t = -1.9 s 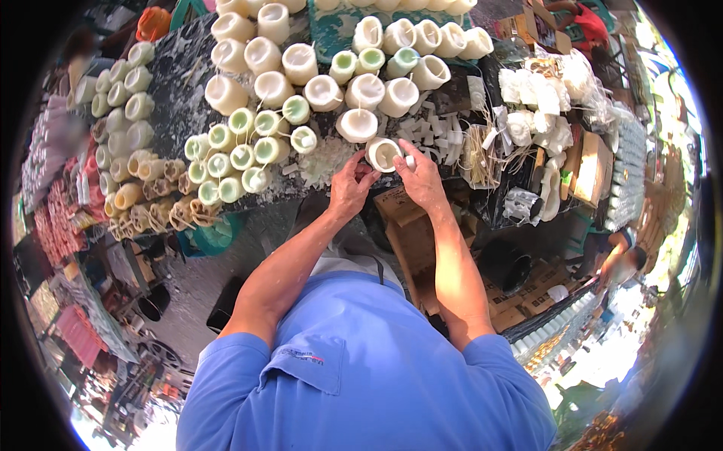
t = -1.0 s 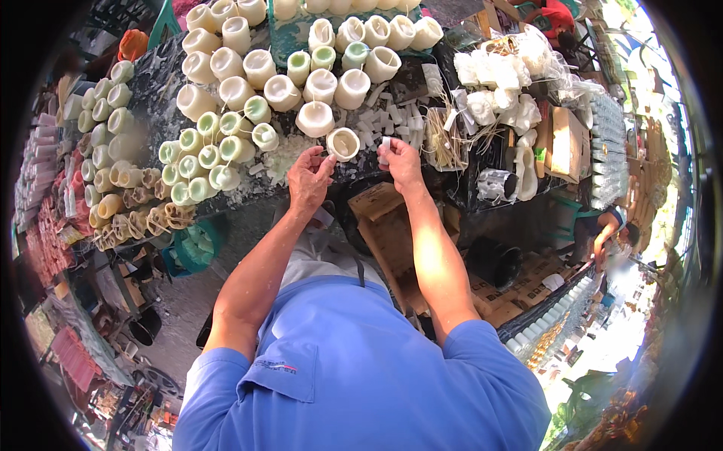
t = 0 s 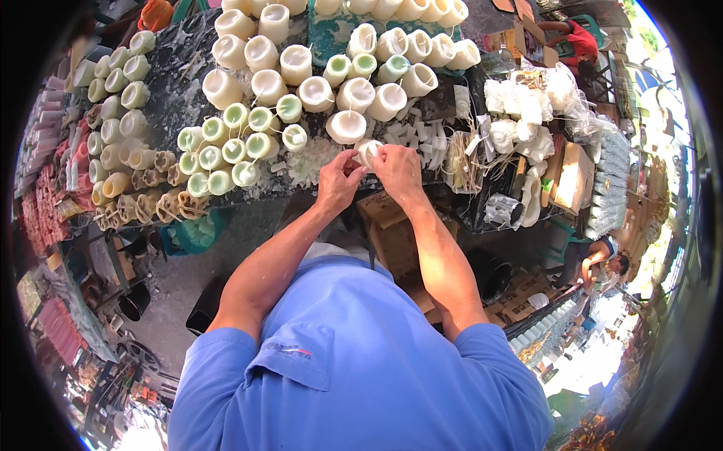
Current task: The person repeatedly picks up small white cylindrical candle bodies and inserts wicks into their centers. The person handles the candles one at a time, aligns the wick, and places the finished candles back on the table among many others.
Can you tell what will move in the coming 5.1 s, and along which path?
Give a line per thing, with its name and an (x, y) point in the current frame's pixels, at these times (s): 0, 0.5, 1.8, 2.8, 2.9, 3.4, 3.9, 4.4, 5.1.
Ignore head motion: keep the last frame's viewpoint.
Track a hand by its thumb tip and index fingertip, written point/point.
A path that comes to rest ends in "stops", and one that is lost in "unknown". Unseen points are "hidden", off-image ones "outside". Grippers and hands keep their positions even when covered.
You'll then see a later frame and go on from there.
small white strip: (372, 152) (385, 185) (362, 190) hidden hidden hidden hidden hidden hidden
long white strip: hidden hidden hidden hidden hidden hidden (410, 159) (388, 208) (365, 207)
left hand: (364, 170)/(357, 154) (366, 189)/(363, 174) (363, 187)/(361, 205) (354, 165)/(354, 152) (355, 162)/(356, 150) (352, 174)/(361, 156) (361, 192)/(358, 176) (379, 210)/(371, 210) (358, 200)/(353, 209)
right hand: (378, 156)/(381, 153) (384, 185)/(381, 182) (366, 198)/(366, 184) (358, 182)/(362, 171) (362, 180)/(366, 170) (430, 139)/(434, 142) (412, 162)/(411, 164) (387, 213)/(386, 196) (367, 209)/(370, 197)

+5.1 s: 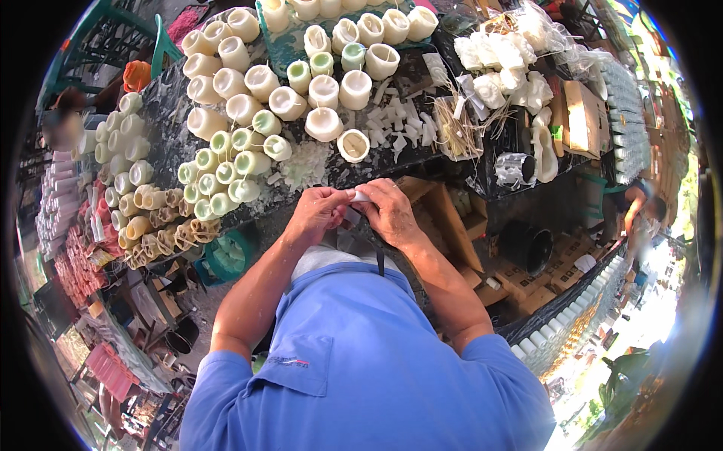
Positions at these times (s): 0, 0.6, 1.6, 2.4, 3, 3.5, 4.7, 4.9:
cream hollow candle mold: (352, 145) (357, 147) (352, 160) stops
long white strip: (359, 196) (381, 135) (374, 157) (377, 155) (361, 162) (352, 163) (317, 196) (314, 194)
left hand: (349, 191)/(347, 201) (357, 160)/(344, 143) (346, 174)/(345, 148) (350, 175)/(348, 152) (352, 175)/(349, 150) (349, 174)/(344, 148) (323, 198)/(322, 198) (315, 198)/(317, 199)
right hand: (362, 198)/(361, 185) (368, 141)/(362, 135) (354, 173)/(357, 147) (361, 172)/(363, 148) (375, 169)/(373, 156) (359, 168)/(360, 154) (396, 122)/(404, 118) (408, 77)/(425, 64)

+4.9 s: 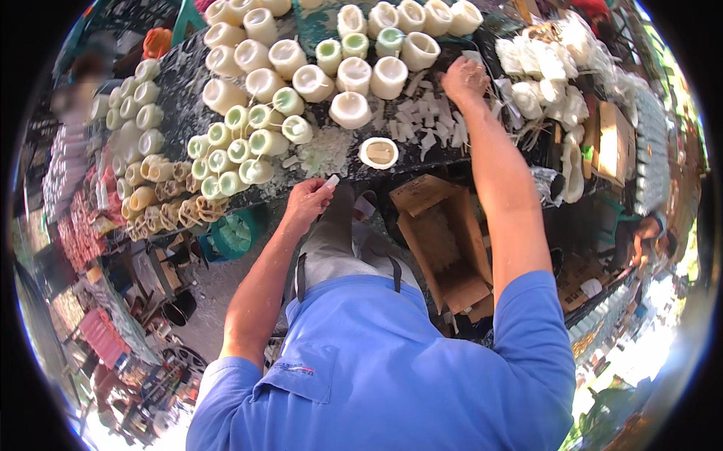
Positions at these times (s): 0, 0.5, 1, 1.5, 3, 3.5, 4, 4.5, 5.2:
long white strip: (331, 183) (343, 182) (344, 180) (345, 179) (374, 196) (381, 189) (380, 192) (380, 194) (378, 149)
small knife: hidden hidden (467, 43) (358, 187) (443, 95) stops
left hand: (332, 188)/(334, 188) (343, 184)/(344, 190) (343, 182)/(345, 190) (343, 181)/(348, 189) (375, 203)/(376, 191) (379, 196)/(379, 187) (376, 197)/(376, 186) (374, 197)/(375, 189) (368, 171)/(359, 146)
right hand: (444, 72)/(463, 62) (442, 70)/(472, 56) (458, 53)/(478, 51) (369, 195)/(375, 198) (382, 202)/(381, 185) (389, 193)/(390, 183) (381, 199)/(385, 188) (380, 200)/(382, 188) (388, 154)/(388, 146)

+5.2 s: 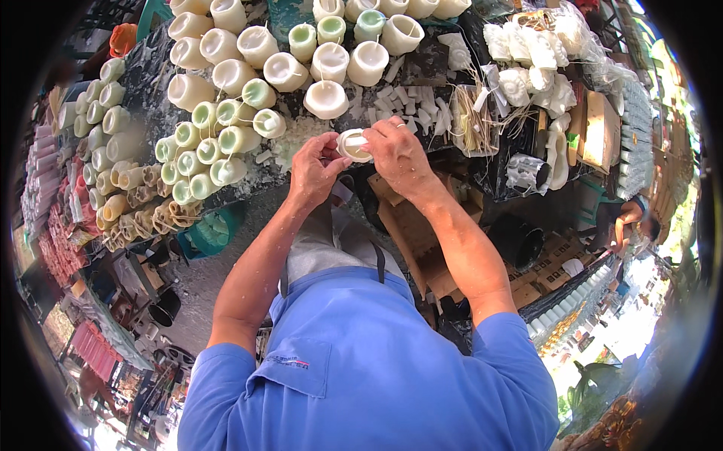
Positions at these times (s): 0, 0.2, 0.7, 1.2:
left hand: (346, 162)/(336, 136) (345, 160)/(338, 137) (353, 151)/(358, 140) (355, 152)/(366, 143)

